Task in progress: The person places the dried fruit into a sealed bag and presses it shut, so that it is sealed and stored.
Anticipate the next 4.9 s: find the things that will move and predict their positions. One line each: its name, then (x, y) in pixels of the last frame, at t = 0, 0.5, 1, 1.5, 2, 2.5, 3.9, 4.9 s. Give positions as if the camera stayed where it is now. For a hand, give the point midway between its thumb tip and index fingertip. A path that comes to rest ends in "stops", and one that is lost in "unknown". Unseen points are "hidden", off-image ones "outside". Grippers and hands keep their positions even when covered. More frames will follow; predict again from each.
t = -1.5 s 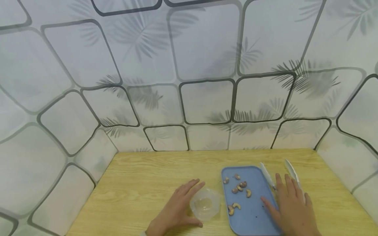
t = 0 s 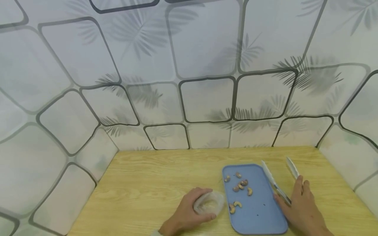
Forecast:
metal tongs with white tips: (287, 187) (288, 188) (284, 181) (266, 181) (265, 188) (266, 192) (261, 188) (239, 208)
cashew with brown skin: (244, 182) (244, 182) (244, 182) (244, 182) (244, 182) (244, 182) (234, 173) (211, 196)
right hand: (288, 184) (291, 187) (286, 182) (270, 185) (269, 191) (272, 196) (265, 193) (244, 212)

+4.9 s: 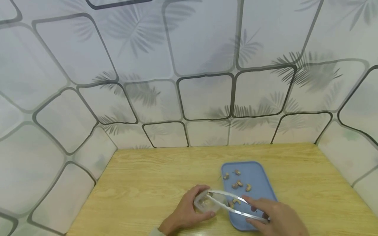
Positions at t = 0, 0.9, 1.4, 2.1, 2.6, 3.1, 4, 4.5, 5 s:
metal tongs with white tips: (237, 205) (248, 190) (253, 196) (256, 196) (255, 195) (252, 194) (243, 205) (250, 197) (255, 191)
cashew with brown skin: (210, 194) (207, 201) stops
cashew with brown skin: (234, 186) (234, 186) (234, 186) (234, 186) (234, 183) (226, 180) (212, 201) stops
right hand: (243, 209) (254, 194) (260, 198) (262, 201) (262, 198) (257, 198) (248, 206) (255, 200) (260, 194)

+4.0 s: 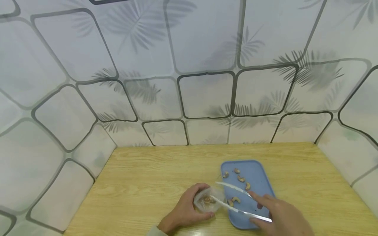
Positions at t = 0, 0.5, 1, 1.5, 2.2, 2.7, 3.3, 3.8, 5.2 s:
metal tongs with white tips: (242, 204) (249, 196) (255, 190) (258, 189) (260, 190) (259, 190) (252, 193) (242, 202) (263, 193)
cashew with brown skin: (241, 179) (241, 179) (241, 179) (241, 179) (241, 179) (241, 179) (227, 179) (215, 190) hidden
right hand: (247, 205) (254, 199) (260, 194) (264, 192) (266, 194) (264, 194) (255, 197) (247, 206) (267, 195)

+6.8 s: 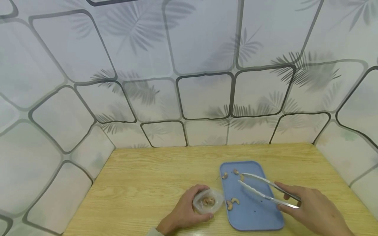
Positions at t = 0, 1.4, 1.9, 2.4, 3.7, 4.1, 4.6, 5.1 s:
metal tongs with white tips: (270, 191) (242, 204) (238, 209) (247, 205) (263, 204) (260, 198) (252, 198) (242, 203)
tan curved cashew: (242, 178) (213, 190) (207, 202) hidden hidden hidden hidden hidden
pale curved cashew: (235, 200) (235, 200) (235, 200) (235, 200) (234, 198) (229, 187) (220, 186) (208, 195)
right hand: (274, 193) (247, 206) (243, 211) (253, 207) (270, 208) (265, 200) (256, 200) (247, 206)

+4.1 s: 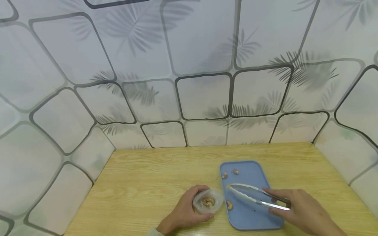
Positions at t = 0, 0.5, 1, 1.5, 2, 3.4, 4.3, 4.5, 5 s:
metal tongs with white tips: (259, 197) (252, 197) (241, 203) (234, 206) (249, 201) (263, 208) (243, 200) (235, 204) (234, 203)
pale curved cashew: (229, 187) (220, 186) (208, 195) (202, 201) (202, 202) (202, 202) (202, 202) hidden hidden
tan curved cashew: (230, 205) (230, 205) (230, 205) (230, 205) (230, 205) (242, 204) (219, 194) (213, 200) hidden
right hand: (265, 199) (256, 200) (247, 205) (242, 209) (255, 204) (270, 209) (247, 203) (241, 206) (240, 205)

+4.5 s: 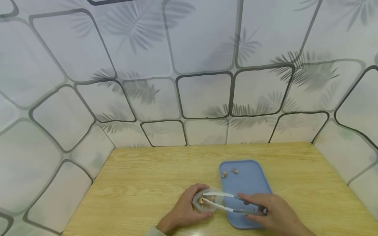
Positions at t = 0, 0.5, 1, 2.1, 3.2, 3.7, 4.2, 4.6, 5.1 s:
metal tongs with white tips: (234, 203) (234, 202) (248, 186) (255, 183) (256, 182) (250, 185) (243, 194) (247, 187) (245, 188)
cashew with brown skin: (236, 171) (236, 171) (236, 171) (235, 170) (234, 166) (224, 165) (226, 166) stops
right hand: (241, 205) (240, 204) (253, 189) (260, 188) (260, 187) (254, 190) (249, 196) (252, 192) (250, 192)

